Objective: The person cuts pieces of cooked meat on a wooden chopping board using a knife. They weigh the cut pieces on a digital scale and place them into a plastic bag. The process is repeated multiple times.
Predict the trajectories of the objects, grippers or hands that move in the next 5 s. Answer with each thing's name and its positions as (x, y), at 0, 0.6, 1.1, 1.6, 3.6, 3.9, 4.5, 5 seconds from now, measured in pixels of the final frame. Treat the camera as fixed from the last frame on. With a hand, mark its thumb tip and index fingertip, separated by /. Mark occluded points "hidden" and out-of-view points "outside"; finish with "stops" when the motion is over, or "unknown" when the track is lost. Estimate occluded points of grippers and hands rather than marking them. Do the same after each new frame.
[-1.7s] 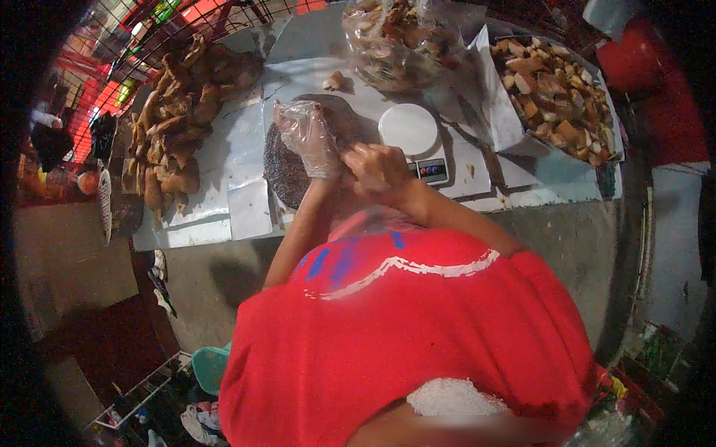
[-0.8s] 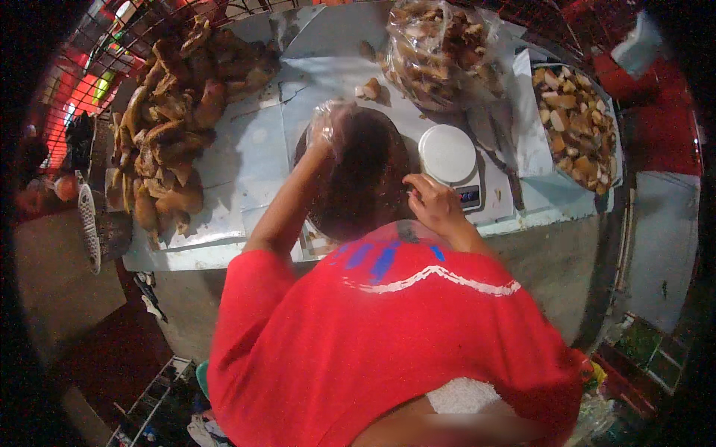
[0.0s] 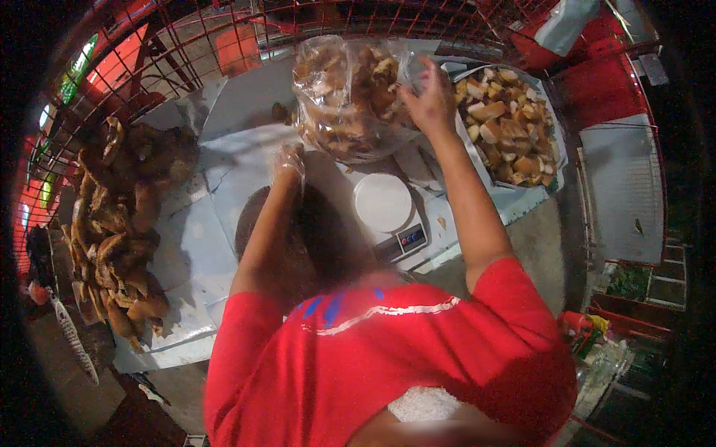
clear plastic bag of meat: (352, 98) (369, 102) stops
left hand: (299, 154)/(294, 147) (372, 72)/(363, 56) (258, 106)/(242, 90) (291, 123)/(288, 113) (307, 47)/(320, 24) (250, 131)/(225, 97) (194, 344)/(199, 298) (236, 370)/(233, 334)
right hand: (404, 89)/(420, 63) (469, 62)/(465, 42) (485, 88)/(487, 67) (471, 105)/(475, 83) (496, 69)/(492, 52) (477, 163)/(479, 142) (446, 211)/(449, 185) (444, 197)/(446, 170)

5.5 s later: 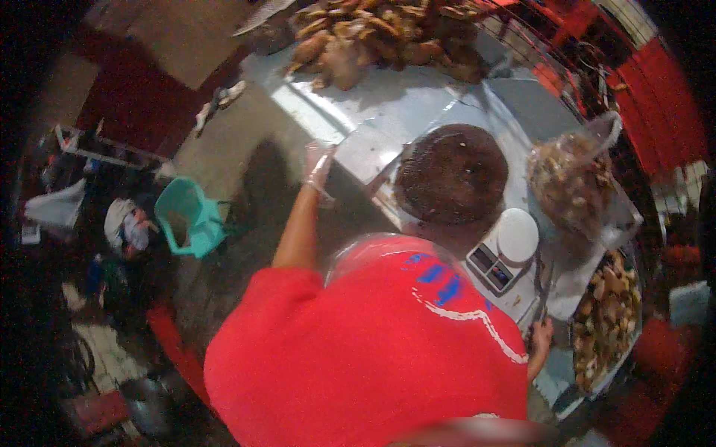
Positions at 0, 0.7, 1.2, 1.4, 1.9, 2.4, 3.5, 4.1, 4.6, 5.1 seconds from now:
large kitchen knife: (545, 294) (480, 184) (474, 181) (476, 185) (485, 194) (489, 210) (478, 175) (475, 150) stops
tapered piece of cooked meat: (347, 67) (337, 77) (332, 68) (316, 64) (396, 120) (459, 169) (466, 169) (467, 167) (464, 172) (463, 175)
left hand: (334, 148)/(330, 147) (353, 90)/(342, 75) (345, 75)/(333, 70) (315, 75)/(314, 73) (382, 110)/(393, 109) (475, 155)/(483, 148) (440, 178)/(453, 170) (442, 178)/(452, 171) (442, 177)/(447, 175) (435, 177)/(440, 179)
right hand: (535, 319)/(537, 316) (481, 241)/(490, 228) (474, 239)/(485, 230) (472, 241)/(485, 232) (480, 247)/(489, 237) (467, 258)/(483, 251) (455, 238)/(476, 207) (458, 206)/(473, 177) stops

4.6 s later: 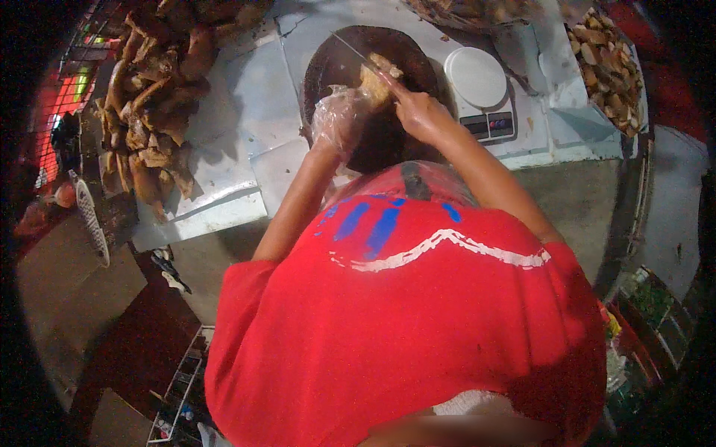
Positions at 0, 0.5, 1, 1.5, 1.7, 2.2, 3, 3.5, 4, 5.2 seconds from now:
large kitchen knife: (367, 60) (368, 64) (401, 110) (386, 92) (400, 74) (514, 65) (545, 86) (547, 76) (542, 74) (557, 108)
tapered piece of cooked meat: (375, 85) (378, 89) (373, 107) (355, 124) (355, 145) (370, 110) stops
pale slice of cooked meat: hidden hidden (397, 87) (397, 87) (405, 79) (422, 61) (488, 44) (492, 47) (492, 47) hidden
left hand: (361, 109)/(362, 102) (357, 117)/(362, 112) (354, 128)/(355, 123) (354, 140)/(341, 125) (336, 136)/(311, 120) (423, 65)/(403, 61) (479, 58)/(477, 38) (407, 108)/(377, 89) (400, 107)/(378, 89) unknown
right hand: (402, 108)/(386, 72) (402, 112)/(384, 73) (433, 158)/(418, 119) (415, 123)/(400, 87) (431, 114)/(422, 73) (519, 113)/(528, 77) (551, 123)/(558, 95) (554, 111)/(561, 84) (552, 110)/(557, 82) (551, 141)/(569, 116)

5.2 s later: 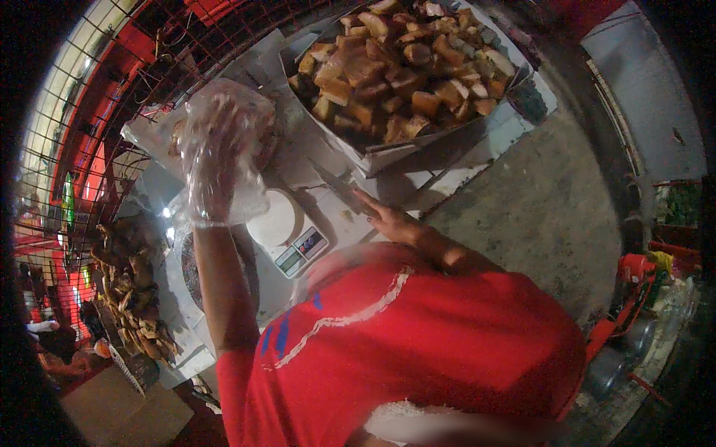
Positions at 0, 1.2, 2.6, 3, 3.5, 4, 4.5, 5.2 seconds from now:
large kitchen knife: (342, 190) (343, 216) (450, 10) (447, 15) (440, 17) (437, 20) (434, 21) outside
left hand: (206, 128)/(213, 102) (187, 298)/(167, 296) (341, 16)/(342, 8) (370, 14)/(367, 14) (373, 21)/(370, 15) (374, 24)/(370, 22) (376, 24)/(373, 21) (399, 12)/(392, 4)
right hand: (364, 218)/(354, 188) (378, 247)/(360, 219) (479, 32)/(468, 8) (473, 41)/(469, 22) (474, 43)/(468, 23) (474, 46)/(467, 28) (472, 48)/(463, 28) (487, 23)/(489, 9)

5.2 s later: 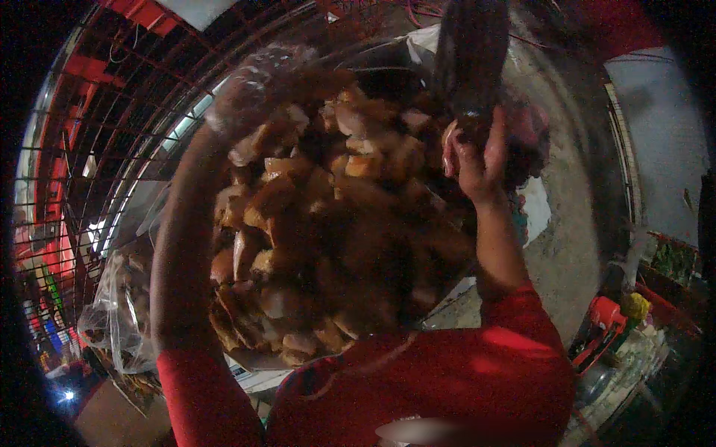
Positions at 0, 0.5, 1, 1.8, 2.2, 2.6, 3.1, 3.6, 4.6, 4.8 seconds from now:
large kitchen knife: (472, 67) (483, 144) (272, 287) (242, 393) (197, 388) (183, 385) (180, 384) (169, 377) (199, 363) (222, 361)
tapered piece of cooked meat: (182, 387) (182, 387) (182, 387) (177, 362) (175, 364) (176, 368) (178, 373) (180, 376) (167, 384) (160, 366)
left hand: (292, 92)/(288, 64) (177, 327)/(152, 278) (206, 422)/(195, 419) (182, 369)/(181, 365) (183, 370)/(180, 369) (186, 372)/(180, 372) (185, 376)/(180, 375) (187, 377)/(185, 377) (180, 386)/(165, 379) (170, 369)/(155, 360)
right hand: (456, 144)/(478, 94) (469, 241)/(497, 188) (346, 325)/(322, 294) (274, 404)/(242, 398) (219, 390)/(196, 387) (208, 389)/(186, 385) (206, 392)/(186, 387) (192, 382)/(173, 378) (230, 378)/(205, 367) (255, 381)/(231, 369)

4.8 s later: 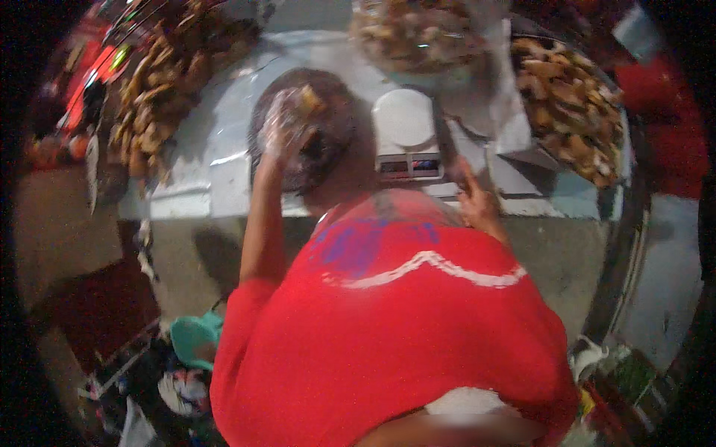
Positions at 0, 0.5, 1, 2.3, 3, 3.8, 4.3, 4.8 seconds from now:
large kitchen knife: (447, 148) (468, 145) (467, 152) (478, 155) (479, 152) (473, 161) (469, 164) (475, 159)
tapered piece of cooked meat: (308, 102) (412, 119) (405, 120) (407, 127) outside hidden hidden hidden
thick slice of cooked meat: (295, 140) (295, 140) (295, 140) (295, 140) (295, 140) (295, 140) (287, 161) (359, 142)
left hand: (311, 120)/(298, 95) (411, 126)/(409, 122) (279, 139)/(256, 108) (404, 136)/(408, 120) (425, 8)/outside (266, 183)/(245, 152) (278, 166)/(271, 154) (359, 149)/(362, 146)
right hand: (458, 193)/(460, 159) (474, 184)/(482, 150) (472, 187)/(480, 154) (476, 189)/(486, 161) (486, 188)/(496, 164) (470, 195)/(480, 180) stops

